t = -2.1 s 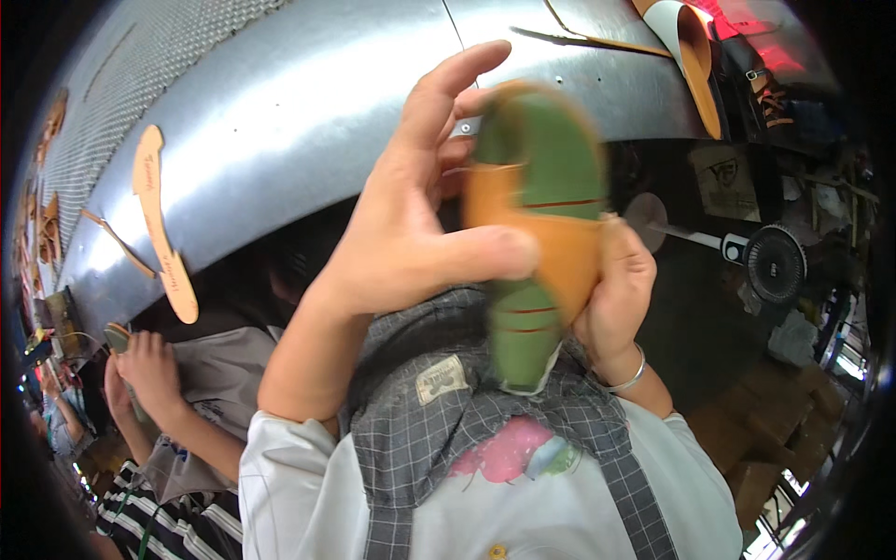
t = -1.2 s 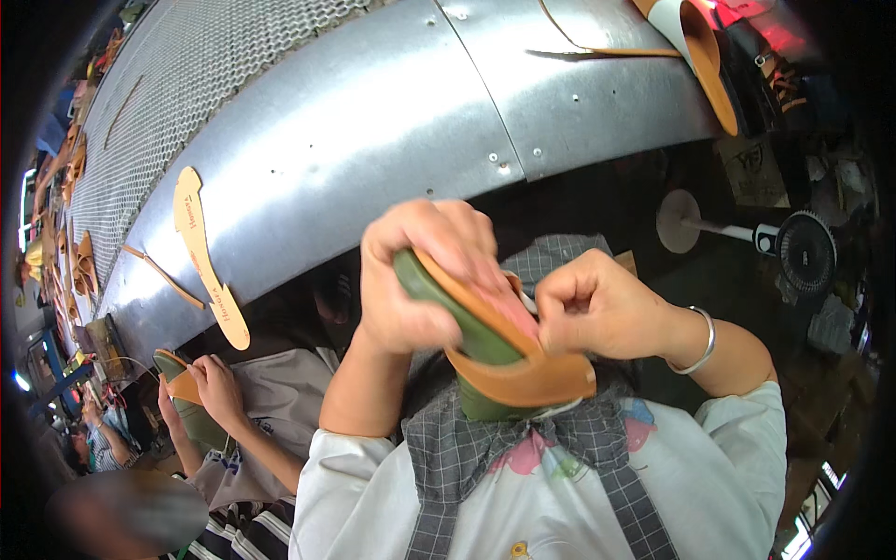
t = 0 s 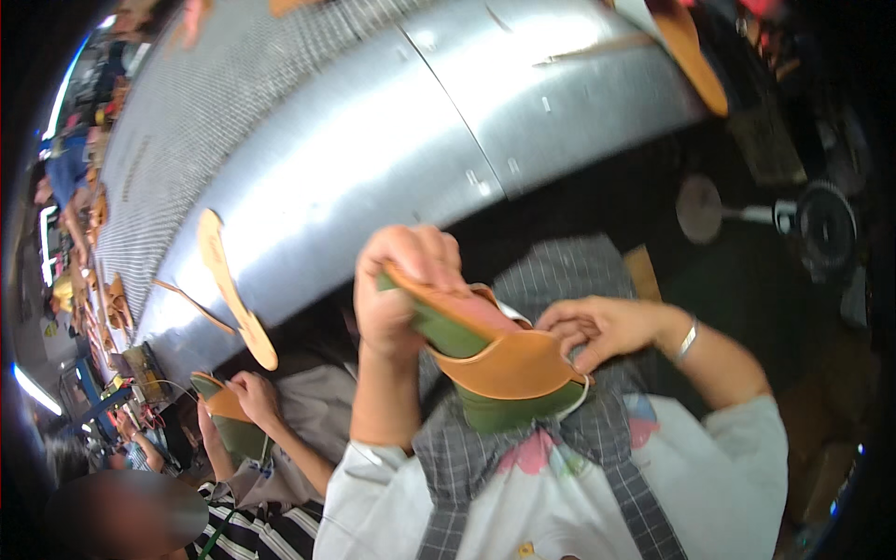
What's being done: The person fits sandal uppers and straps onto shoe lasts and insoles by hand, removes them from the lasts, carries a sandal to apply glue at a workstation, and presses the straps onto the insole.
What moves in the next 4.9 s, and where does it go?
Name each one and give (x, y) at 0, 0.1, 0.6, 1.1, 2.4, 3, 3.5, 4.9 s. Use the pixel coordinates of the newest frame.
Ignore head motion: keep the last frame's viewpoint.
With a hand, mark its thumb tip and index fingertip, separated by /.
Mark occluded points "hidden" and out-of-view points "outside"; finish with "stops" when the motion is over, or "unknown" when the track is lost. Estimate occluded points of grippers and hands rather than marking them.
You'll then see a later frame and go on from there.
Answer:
green shoe last: (483, 364) (511, 333) (541, 250) (558, 244) (586, 237) (686, 319) (690, 318) (542, 343)
tan and white sandal: (501, 350) (513, 308) (532, 243) (546, 232) (574, 213) (687, 237) (708, 236) (512, 307)
thin tan strap: hidden hidden outside outside (591, 283) (673, 316) (681, 307) (594, 362)
left hand: (406, 306)/(422, 280) (469, 235)/(455, 233) (450, 19)/(439, 15) outside (499, 298)/(505, 301) (632, 313)/(621, 310) (657, 303)/(654, 300) (418, 260)/(514, 210)
right hand: (576, 375)/(542, 335) (587, 341)/(564, 271) (551, 352)/(545, 340) (563, 343)/(561, 326) (684, 232)/(669, 249) (644, 250)/(613, 262) (696, 233)/(674, 272) (593, 337)/(575, 275)

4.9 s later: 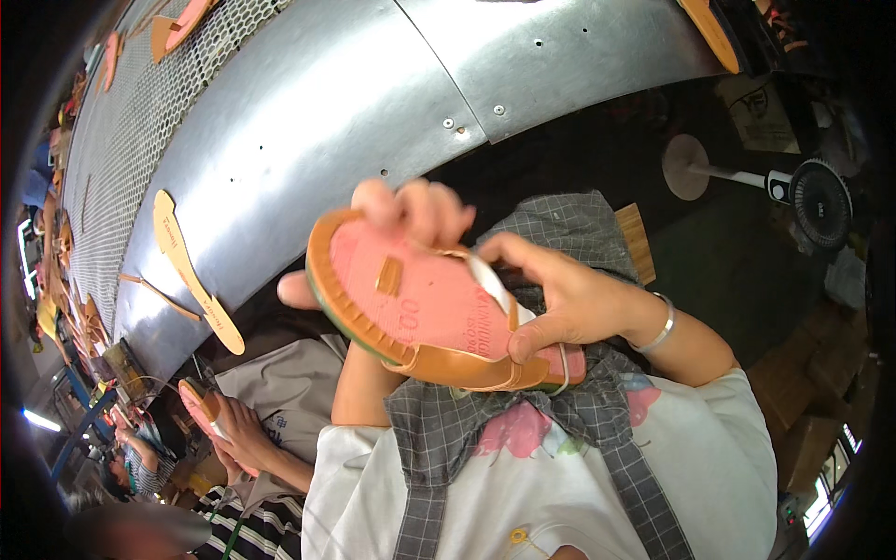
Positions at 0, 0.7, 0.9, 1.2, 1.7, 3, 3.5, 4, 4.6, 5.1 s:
green shoe last: (420, 372) (516, 244) (520, 241) (527, 239) (519, 220) (523, 32) (527, 29) outside (614, 5) (614, 5)
tan and white sandal: (434, 305) (514, 222) (519, 222) (526, 222) (516, 198) (122, 151) stops
thin tan strap: (507, 378) (527, 285) (527, 275) (535, 269) (521, 249) hidden hidden hidden hidden hidden
left hand: (278, 296)/(378, 226) (487, 232)/(434, 149) (488, 234)/(430, 157) (516, 254)/(434, 171) (548, 325)/(442, 178) outside unknown
right hand: (501, 354)/(488, 278) (557, 190)/(529, 168) (559, 203)/(530, 163) (549, 240)/(545, 168) (554, 304)/(548, 214) (619, 125)/(628, 30) (647, 114)/(655, 16) (718, 216)/(676, 115) (713, 250)/(672, 200) (794, 266)/(732, 212)

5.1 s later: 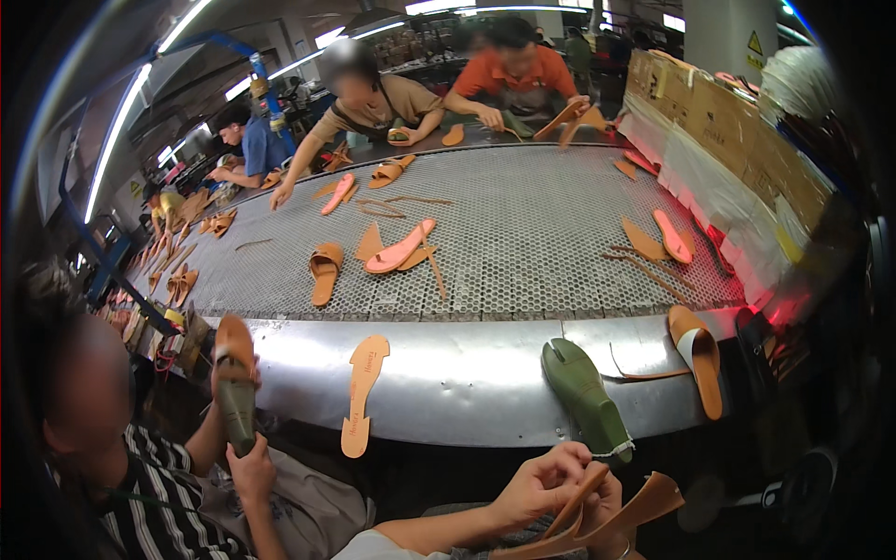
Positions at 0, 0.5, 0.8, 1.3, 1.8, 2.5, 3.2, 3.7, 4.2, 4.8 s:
green shoe last: (585, 399) (579, 383) (601, 391) (598, 464) (611, 437) (608, 429) (623, 473) (618, 476) (638, 494) (677, 487)
tan and white sandal: (595, 515) (547, 469) (481, 397) (606, 392) (619, 420) (564, 394) (612, 461) (610, 469) (626, 478) (665, 484)
left hand: (578, 493)/(584, 473) (655, 453)/(647, 433) (482, 357)/(490, 343) (581, 355)/(586, 326) (571, 412)/(600, 396) (554, 386)/(593, 382) (590, 455)/(593, 456) (583, 455)/(584, 458) (616, 452)/(616, 458) (666, 464)/(665, 442)
right hand: (589, 500)/(573, 486) (577, 459)/(601, 419) (616, 446)/(634, 402) (598, 529)/(598, 485) (604, 515)/(611, 464) (627, 455)/(619, 445) (655, 455)/(650, 457) (646, 473)/(635, 473) (646, 476)/(633, 474) (658, 496)/(647, 496)

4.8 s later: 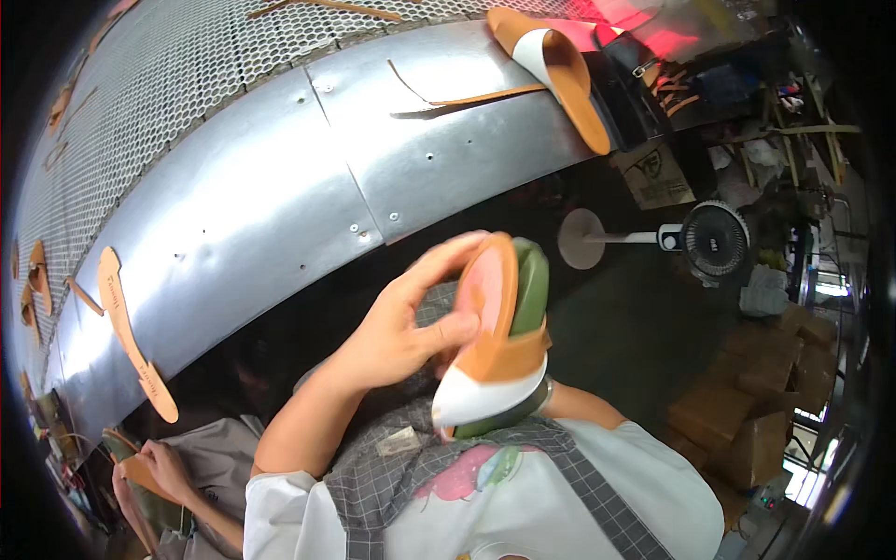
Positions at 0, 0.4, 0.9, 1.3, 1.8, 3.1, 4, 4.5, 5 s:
green shoe last: (518, 336) (524, 363) (535, 373) (375, 357) (363, 430) (397, 436) (425, 309) (434, 290) (434, 290)
tan and white sandal: (490, 343) (511, 313) (521, 345) (402, 358) (407, 421) (396, 397) (412, 281) (422, 261) (422, 261)
thin tan strap: hidden hidden hidden hidden hidden hidden (300, 17) (173, 289) (453, 327)
left hand: (470, 338)/(464, 263) (462, 381)/(456, 409) (468, 415)/(439, 421) (357, 272)/(329, 204) (350, 440)/(348, 382) (285, 376)/(315, 338) (269, 47)/(282, 20) (208, 227)/(297, 237) (371, 348)/(380, 342)
right hand: (488, 351)/(471, 343) (503, 320)/(475, 316) (510, 327)/(472, 340) (438, 329)/(463, 349) (426, 420)/(471, 397) (486, 431)/(415, 364) (460, 372)/(457, 322) (539, 276)/(451, 189) (545, 269)/(528, 293)

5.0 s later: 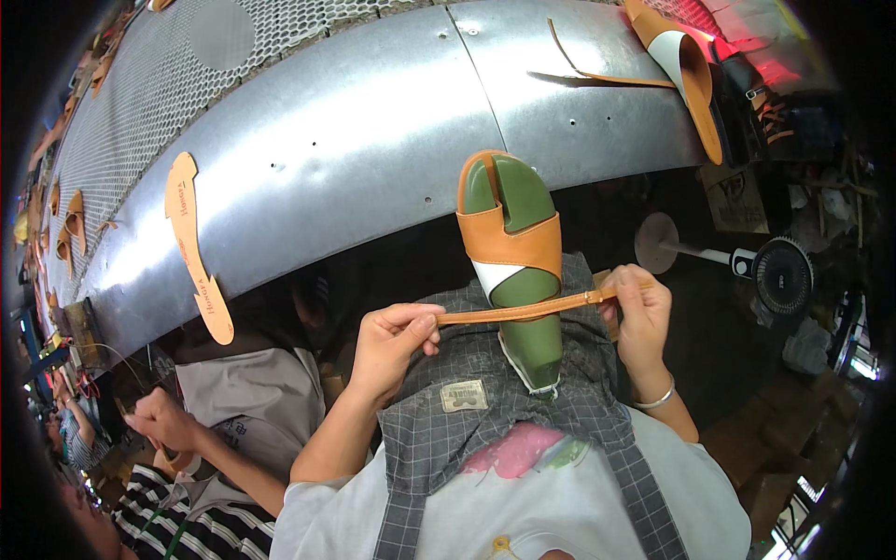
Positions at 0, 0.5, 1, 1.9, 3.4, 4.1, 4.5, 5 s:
green shoe last: (515, 273) (565, 283) (611, 361) (479, 343) (573, 286) (586, 283) (544, 276) (610, 143)
tan and white sandal: (510, 241) (554, 253) (628, 290) (466, 312) (548, 270) (558, 260) (479, 236) (176, 114)
thin tan strap: (521, 311) (562, 320) (604, 355) (509, 358) (549, 322) (557, 293) (542, 294) (171, 89)
left hand: (430, 316)/(440, 311) (499, 305)/(499, 307) (565, 342)/(564, 341) (340, 274)/(414, 236) (523, 293)/(484, 213) (563, 348)/(504, 227) (556, 330)/(526, 239) (133, 105)/(182, 49)
right hand: (626, 271)/(603, 292) (568, 280)/(546, 289) (608, 281)/(584, 311) (560, 334)/(558, 332) (583, 278)/(557, 231) (549, 325)/(555, 257) (550, 382)/(542, 249) (626, 272)/(641, 181)

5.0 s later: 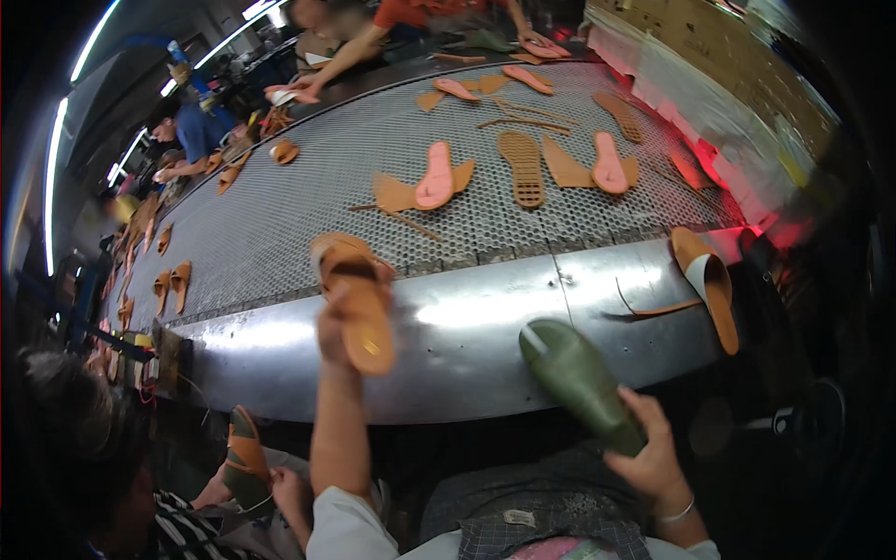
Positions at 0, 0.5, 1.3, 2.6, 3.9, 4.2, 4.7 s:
green shoe last: (577, 382) (605, 334) (615, 327) (627, 364) (611, 373) (632, 401) (627, 435)
tan and white sandal: (354, 301) (311, 227) stops
tan and white sandal: (605, 164) (605, 164) (569, 159) (570, 465) (549, 364) (564, 374) (613, 416)
left hand: (332, 283)/(360, 255) (415, 224)/(398, 201) (538, 148)/(535, 140) (564, 475)/(595, 455) (544, 342)/(576, 320) (575, 346)/(615, 337) (573, 390)/(584, 400)
right hand: (612, 452)/(623, 393) (632, 398)/(647, 345) (636, 391)/(653, 341) (644, 437)/(654, 384) (702, 424)/(710, 445) (657, 423)/(646, 404) (671, 386)/(660, 391)

